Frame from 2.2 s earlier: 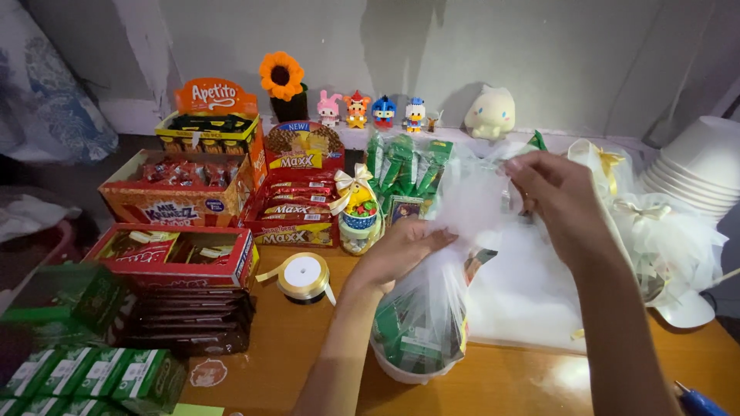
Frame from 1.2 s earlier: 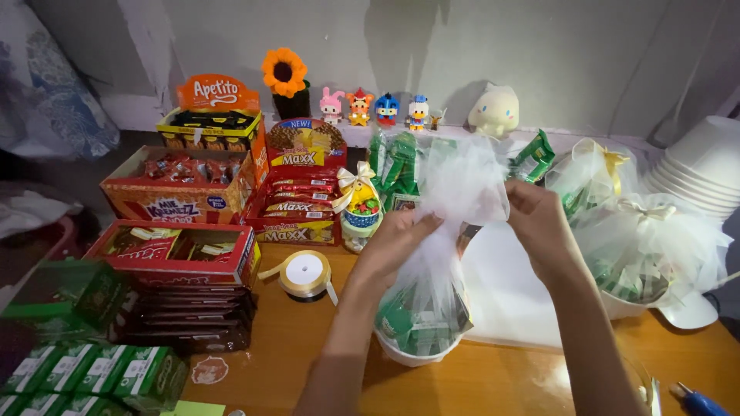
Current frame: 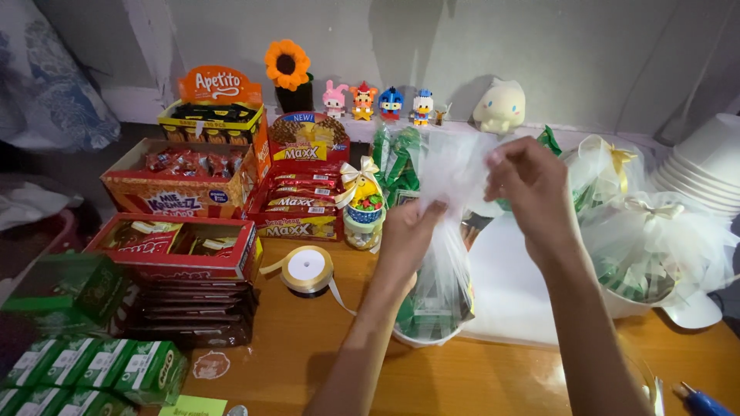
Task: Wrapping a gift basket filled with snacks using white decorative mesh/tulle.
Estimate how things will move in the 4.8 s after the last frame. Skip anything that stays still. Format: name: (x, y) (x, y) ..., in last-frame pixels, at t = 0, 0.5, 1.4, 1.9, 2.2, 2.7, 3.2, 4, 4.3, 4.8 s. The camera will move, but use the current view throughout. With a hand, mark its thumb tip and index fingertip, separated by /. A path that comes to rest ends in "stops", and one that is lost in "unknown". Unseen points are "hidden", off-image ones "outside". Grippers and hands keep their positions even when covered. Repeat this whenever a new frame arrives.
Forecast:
white snack bowl wrapped in white tulle: (438, 277) (439, 275) (435, 284) (435, 282) (442, 286) (440, 288) (440, 287) (440, 290) stops
left hand: (444, 202)/(452, 207) (437, 206)/(445, 202) (447, 220)/(446, 208) (445, 206)/(451, 215) (449, 206)/(457, 216) (449, 209)/(457, 216) (458, 210)/(467, 222) (462, 212)/(465, 233) stops
right hand: (487, 163)/(488, 166) (469, 188)/(466, 192) (444, 204)/(448, 199) (513, 177)/(505, 183) (505, 161)/(494, 164) (454, 238)/(446, 185) (476, 141)/(475, 132) (458, 163)/(467, 177) (465, 151)/(462, 139) (471, 160)/(471, 162)

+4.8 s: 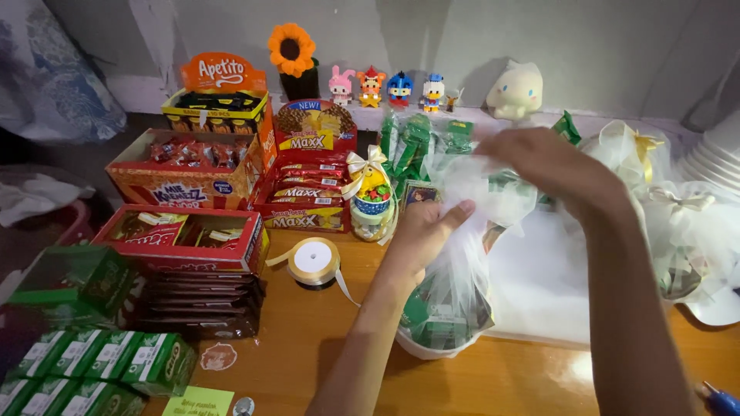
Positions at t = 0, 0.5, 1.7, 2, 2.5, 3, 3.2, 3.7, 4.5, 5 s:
left hand: (470, 204)/(475, 224) (471, 206)/(472, 225) (465, 200)/(467, 224) (465, 200)/(472, 217) (463, 198)/(475, 203) (458, 195)/(470, 202) (457, 193)/(468, 200) (453, 194)/(465, 200) stops
right hand: (485, 146)/(484, 149) (516, 131)/(511, 121) (533, 176)/(541, 197) (509, 191)/(504, 200) (515, 177)/(504, 150) (499, 202)/(495, 204) (509, 192)/(504, 191) (493, 187)/(497, 187) (515, 189)/(514, 195) (487, 211)/(491, 206)

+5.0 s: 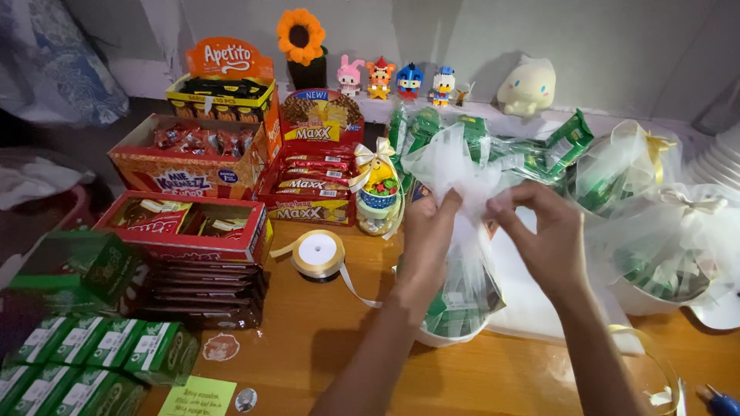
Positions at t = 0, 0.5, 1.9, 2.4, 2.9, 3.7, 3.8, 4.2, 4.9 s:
left hand: (458, 190)/(470, 191) (463, 192)/(478, 195) (483, 198)/(478, 211) (479, 191)/(492, 196) (480, 194)/(499, 197) (482, 195)/(495, 201) (484, 192)/(496, 208) (481, 202)/(489, 208) (480, 209)/(472, 209)
right hand: (496, 207)/(500, 203) (470, 184)/(481, 192) (515, 178)/(502, 186) (511, 191)/(531, 219) (475, 159)/(480, 165) (501, 207)/(504, 210) (503, 208)/(501, 208) (480, 224)/(482, 218) (496, 219)/(490, 234)

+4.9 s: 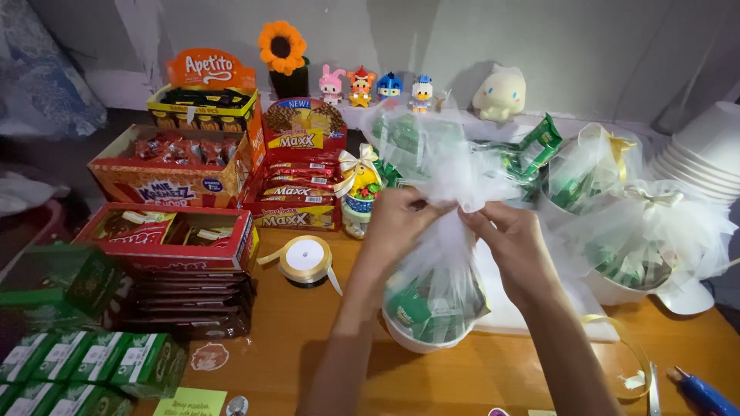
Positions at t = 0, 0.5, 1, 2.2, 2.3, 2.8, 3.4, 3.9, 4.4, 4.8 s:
white snack bowl wrapped in white tulle: (437, 278) (425, 292) (424, 314) (452, 306) (447, 303) (452, 307) (450, 298) (440, 302) (444, 309) (438, 314)
left hand: (452, 207)/(445, 209) (433, 234)/(442, 214) (406, 220)/(421, 229) (476, 234)/(490, 219) (476, 243)/(488, 222) (473, 237)/(481, 221) (477, 228)/(478, 210) (470, 223)/(472, 209) (474, 227)/(472, 212) (469, 233)/(467, 223)
right hand: (465, 217)/(461, 230) (468, 235)/(452, 240) (462, 258)/(443, 237) (523, 231)/(516, 215) (533, 214)/(524, 203) (534, 182)/(519, 178) (483, 248)/(471, 239) (463, 261)/(454, 256) (465, 259)/(461, 274) (477, 260)/(466, 259)

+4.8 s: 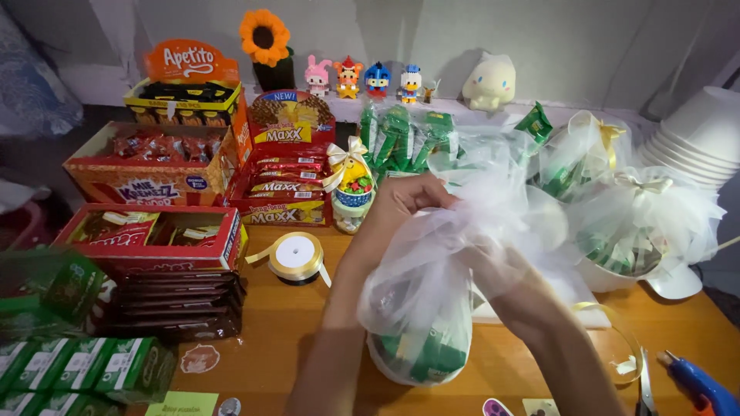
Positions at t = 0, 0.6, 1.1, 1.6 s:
white snack bowl wrapped in white tulle: (427, 303) (435, 298) (441, 294) (463, 286)
left hand: (455, 222)/(453, 211) (473, 212)/(471, 206) (478, 219)/(479, 194) (483, 249)/(476, 202)
right hand: (464, 248)/(454, 248) (437, 251)/(441, 227) (474, 217)/(466, 206) (485, 238)/(475, 215)

